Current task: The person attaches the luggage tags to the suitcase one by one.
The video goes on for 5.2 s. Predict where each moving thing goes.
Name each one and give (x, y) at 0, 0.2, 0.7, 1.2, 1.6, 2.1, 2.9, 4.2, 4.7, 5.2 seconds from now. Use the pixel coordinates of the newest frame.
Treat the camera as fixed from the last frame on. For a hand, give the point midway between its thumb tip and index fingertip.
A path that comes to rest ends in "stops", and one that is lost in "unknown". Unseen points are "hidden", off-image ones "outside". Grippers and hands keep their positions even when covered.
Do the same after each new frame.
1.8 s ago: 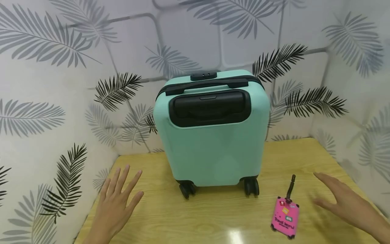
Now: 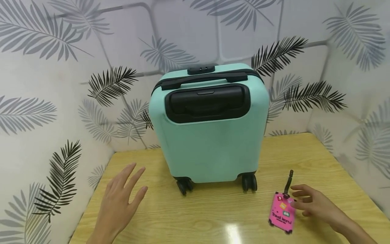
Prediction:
pink luggage tag with black strap: (283, 212) (283, 212) (282, 212) (283, 212) (285, 212) (281, 208) (277, 204) (273, 201) (267, 201) (259, 203)
left hand: (151, 173) (152, 173) (161, 175) (170, 174) (169, 174) (169, 174) (179, 174) (202, 170) (218, 169) (238, 169)
right hand: (285, 188) (283, 189) (276, 191) (277, 188) (280, 188) (280, 186) (274, 180) (277, 174) (271, 174) (262, 174)

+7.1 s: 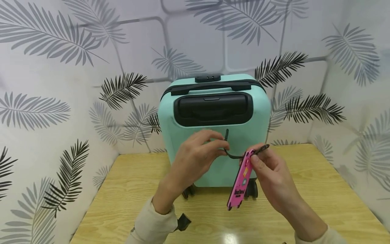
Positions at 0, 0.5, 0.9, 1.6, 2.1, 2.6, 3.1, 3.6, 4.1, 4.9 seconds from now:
pink luggage tag with black strap: (241, 180) (238, 172) (237, 157) (231, 134) (228, 118) (226, 109) (224, 108) (224, 110) stops
left hand: (225, 148) (224, 138) (224, 124) (221, 106) (219, 100) (217, 97) (213, 95) (213, 95) (206, 93) (202, 83)
right hand: (247, 153) (244, 145) (244, 132) (240, 111) (236, 99) (231, 91) (227, 91) (224, 93) (220, 94) (220, 95)

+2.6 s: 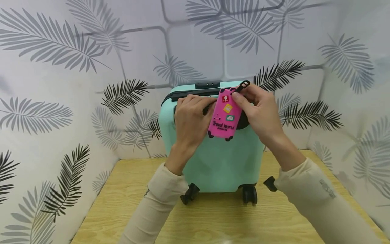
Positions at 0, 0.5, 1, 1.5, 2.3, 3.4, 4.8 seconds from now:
pink luggage tag with black strap: (225, 114) (223, 114) (223, 115) (224, 116) (224, 117) (224, 118) (218, 121)
left hand: (216, 102) (213, 100) (213, 101) (206, 99) (202, 89) (206, 86) (210, 86)
right hand: (230, 97) (226, 97) (223, 98) (219, 99) (220, 100) (220, 101) (214, 101)

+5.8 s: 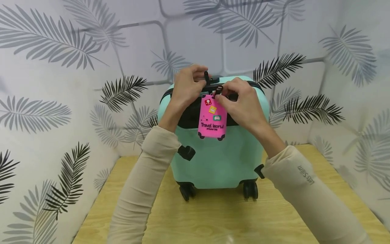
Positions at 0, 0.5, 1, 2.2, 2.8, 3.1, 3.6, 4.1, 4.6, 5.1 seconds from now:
pink luggage tag with black strap: (213, 117) (211, 117) (210, 117) (210, 106) (210, 108) stops
right hand: (219, 100) (217, 95) (215, 96) (215, 91) (215, 89) (216, 89) (217, 86) stops

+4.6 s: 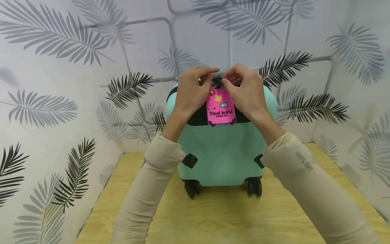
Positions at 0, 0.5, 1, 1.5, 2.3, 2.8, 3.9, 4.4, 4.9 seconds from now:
left hand: (216, 78) (216, 83) (218, 83) (218, 83) (220, 85) (219, 84) (217, 85) stops

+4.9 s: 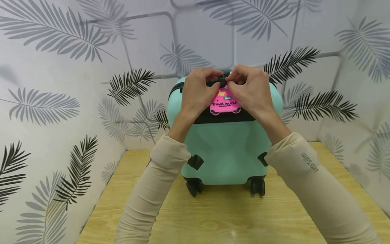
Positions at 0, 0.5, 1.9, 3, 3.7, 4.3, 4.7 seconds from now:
right hand: (227, 84) (222, 87) (222, 78) (222, 81) (221, 80) (226, 75) (227, 73)

